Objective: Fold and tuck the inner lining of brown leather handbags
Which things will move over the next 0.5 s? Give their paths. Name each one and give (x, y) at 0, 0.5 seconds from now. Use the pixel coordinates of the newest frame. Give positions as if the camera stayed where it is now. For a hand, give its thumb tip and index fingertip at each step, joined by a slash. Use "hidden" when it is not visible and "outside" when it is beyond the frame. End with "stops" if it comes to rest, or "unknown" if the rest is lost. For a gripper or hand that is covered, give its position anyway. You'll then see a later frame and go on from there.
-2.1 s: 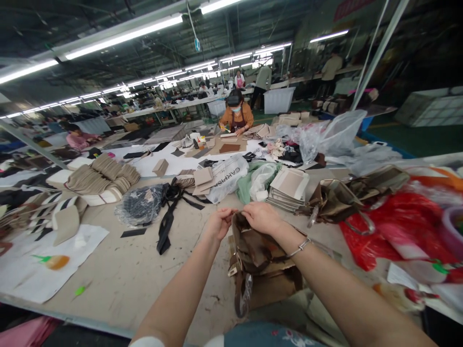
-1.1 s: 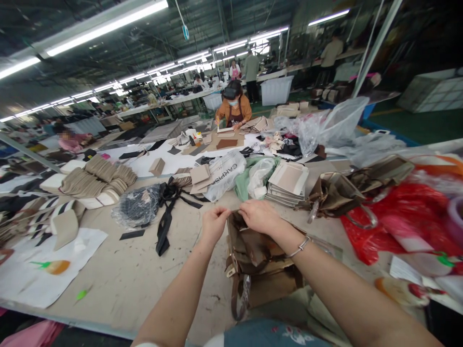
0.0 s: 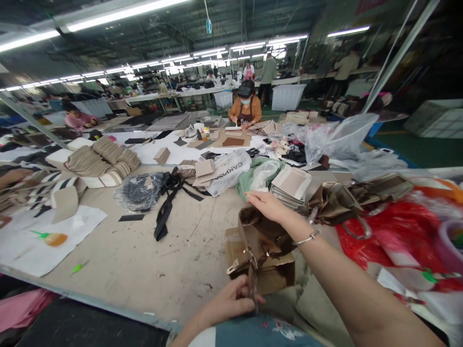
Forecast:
brown leather handbag: (262, 239) (259, 249)
left hand: (254, 305)/(258, 294) (258, 295)/(257, 289)
right hand: (249, 197)/(244, 197) (241, 210)/(238, 210)

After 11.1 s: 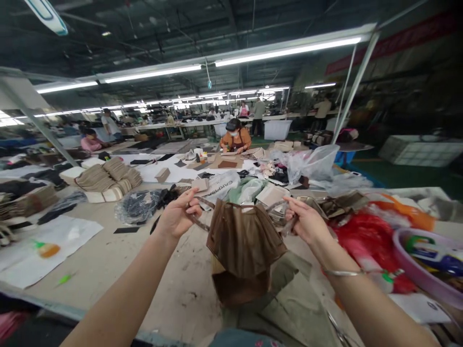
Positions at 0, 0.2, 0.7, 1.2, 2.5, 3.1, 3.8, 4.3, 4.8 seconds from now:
brown leather handbag: (244, 239) (244, 211) (232, 240) (226, 241) (233, 254) (230, 249) stops
left hand: (193, 193)/(196, 187) (209, 201)/(196, 181) (220, 250)/(214, 226) (210, 241)/(220, 237) (222, 236)/(226, 230) (225, 235)/(229, 226) (220, 234)/(223, 234) stops
right hand: (289, 201)/(285, 197) (281, 231)/(274, 220) (235, 310)/(219, 293) (225, 244)/(221, 241) (229, 234)/(235, 238) (233, 230)/(237, 231) (232, 227)/(235, 230) (233, 222)/(237, 225) (233, 221)/(234, 220)

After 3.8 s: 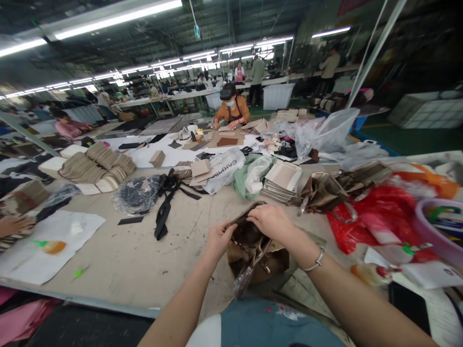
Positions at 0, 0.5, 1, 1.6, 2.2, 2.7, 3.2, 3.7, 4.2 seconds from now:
left hand: (235, 226)/(237, 224) (236, 224)/(238, 225) (235, 223)/(237, 223) (241, 220)/(243, 220) (238, 215)/(238, 221) (241, 217)/(243, 208) (249, 209)/(248, 215) (250, 210)/(248, 217) (260, 215)/(261, 209)
right hand: (250, 219)/(252, 220) (249, 212)/(254, 215) (249, 211)/(250, 209) (249, 208)/(252, 210) (258, 206)/(258, 204) (257, 203)/(259, 205) (260, 205)/(258, 200) (264, 202)/(265, 203) (264, 201)/(265, 203)

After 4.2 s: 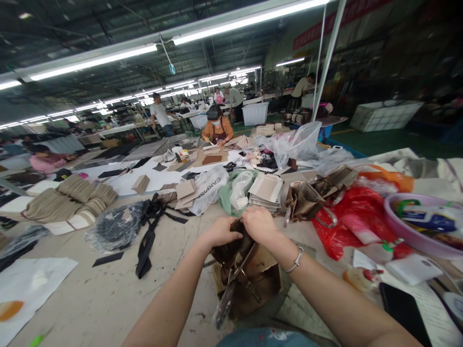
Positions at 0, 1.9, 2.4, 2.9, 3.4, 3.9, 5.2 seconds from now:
brown leather handbag: (239, 256) (236, 244) (246, 252) (242, 253) (242, 258) (246, 260) (243, 262)
left hand: (241, 236)/(243, 228) (234, 216)/(238, 220) (223, 228)/(221, 238) (220, 251)/(212, 248) (228, 242)/(232, 235) (238, 242)/(239, 240) (234, 241)/(239, 240)

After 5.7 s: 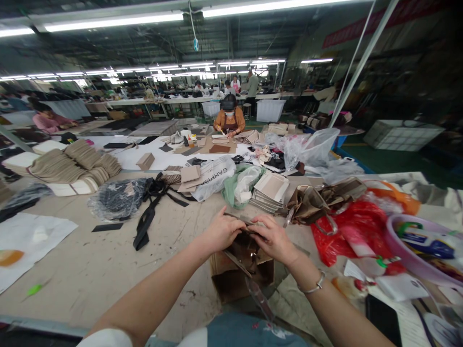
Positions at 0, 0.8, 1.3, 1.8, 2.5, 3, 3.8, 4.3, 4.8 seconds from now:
left hand: (239, 231)/(244, 231) (241, 230)/(245, 231) (241, 228)/(242, 230) (240, 225)/(241, 227) (242, 223)/(240, 226) (242, 224)/(240, 226) (240, 224)/(240, 227) (238, 225)/(238, 222) (233, 225)/(233, 224)
right hand: (255, 234)/(247, 230) (254, 235)/(248, 233) (253, 233)/(251, 234) (253, 232)/(255, 224) (255, 229)/(252, 231) (258, 232)/(254, 232) (246, 227)/(246, 231) (245, 227)/(246, 232) (246, 227)/(250, 235)

